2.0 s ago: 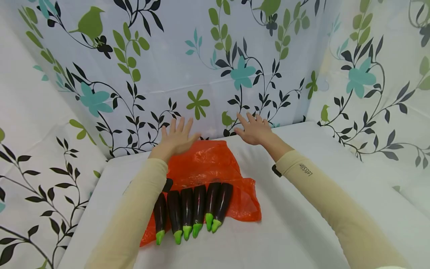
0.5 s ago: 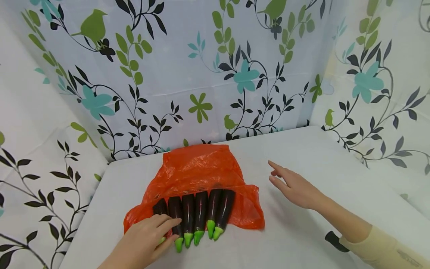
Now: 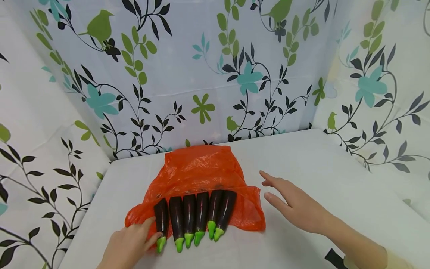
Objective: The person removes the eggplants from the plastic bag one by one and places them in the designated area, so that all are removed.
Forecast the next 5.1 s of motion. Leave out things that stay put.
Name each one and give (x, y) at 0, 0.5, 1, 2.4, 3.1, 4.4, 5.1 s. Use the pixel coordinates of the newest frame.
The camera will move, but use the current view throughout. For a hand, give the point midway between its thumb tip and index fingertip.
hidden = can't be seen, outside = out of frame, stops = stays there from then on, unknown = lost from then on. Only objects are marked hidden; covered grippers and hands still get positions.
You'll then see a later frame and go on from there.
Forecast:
left hand: (155, 232) (145, 241) (143, 234) (145, 232) stops
right hand: (257, 183) (245, 210) (237, 221) (220, 220) (217, 222) (222, 212) (227, 225)

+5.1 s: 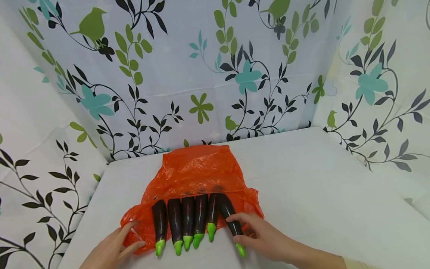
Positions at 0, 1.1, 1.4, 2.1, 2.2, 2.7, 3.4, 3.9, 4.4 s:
dark purple eggplant with green stem: (231, 220) (247, 161) (256, 153) (254, 160) (254, 161) (251, 160) stops
right hand: (226, 229) (246, 169) (251, 159) (249, 164) stops

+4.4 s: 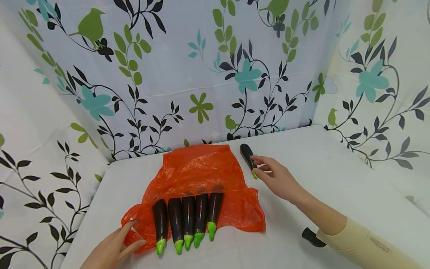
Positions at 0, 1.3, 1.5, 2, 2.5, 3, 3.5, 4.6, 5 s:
dark purple eggplant with green stem: (214, 212) (214, 212) (214, 212) (214, 212) (213, 213) (213, 213) (218, 211) (221, 216) (224, 228)
right hand: (248, 165) (212, 216) (210, 216) (209, 218) (206, 220) (207, 221) (211, 215) (217, 220) (222, 233)

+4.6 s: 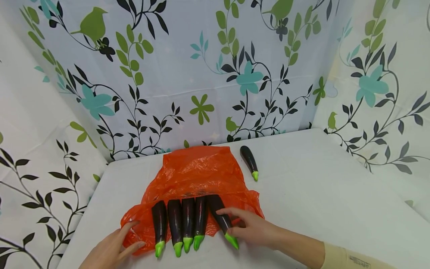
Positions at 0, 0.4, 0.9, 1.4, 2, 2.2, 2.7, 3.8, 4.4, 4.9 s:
dark purple eggplant with green stem: (222, 218) (225, 230) (228, 227) (260, 157) (269, 157) (265, 161) (263, 161) (259, 160) stops
right hand: (218, 222) (223, 235) (231, 239) (257, 165) (262, 159) (261, 163) (258, 163) (259, 158) (256, 154) (243, 171)

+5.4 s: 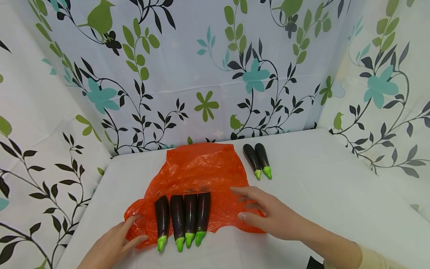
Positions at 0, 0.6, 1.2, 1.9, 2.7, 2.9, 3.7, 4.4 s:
dark purple eggplant with green stem: (203, 215) (203, 215) (203, 215) (202, 215) (212, 217) (214, 218) (225, 232) (256, 170)
right hand: (230, 201) (213, 214) (201, 212) (197, 215) (204, 212) (207, 216) (223, 239) (255, 177)

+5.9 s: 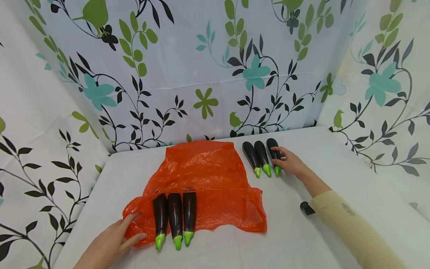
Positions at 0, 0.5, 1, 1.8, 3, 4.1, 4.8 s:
right hand: (268, 154) (266, 155) (267, 155) (271, 147) (243, 177) (197, 215) (190, 216)

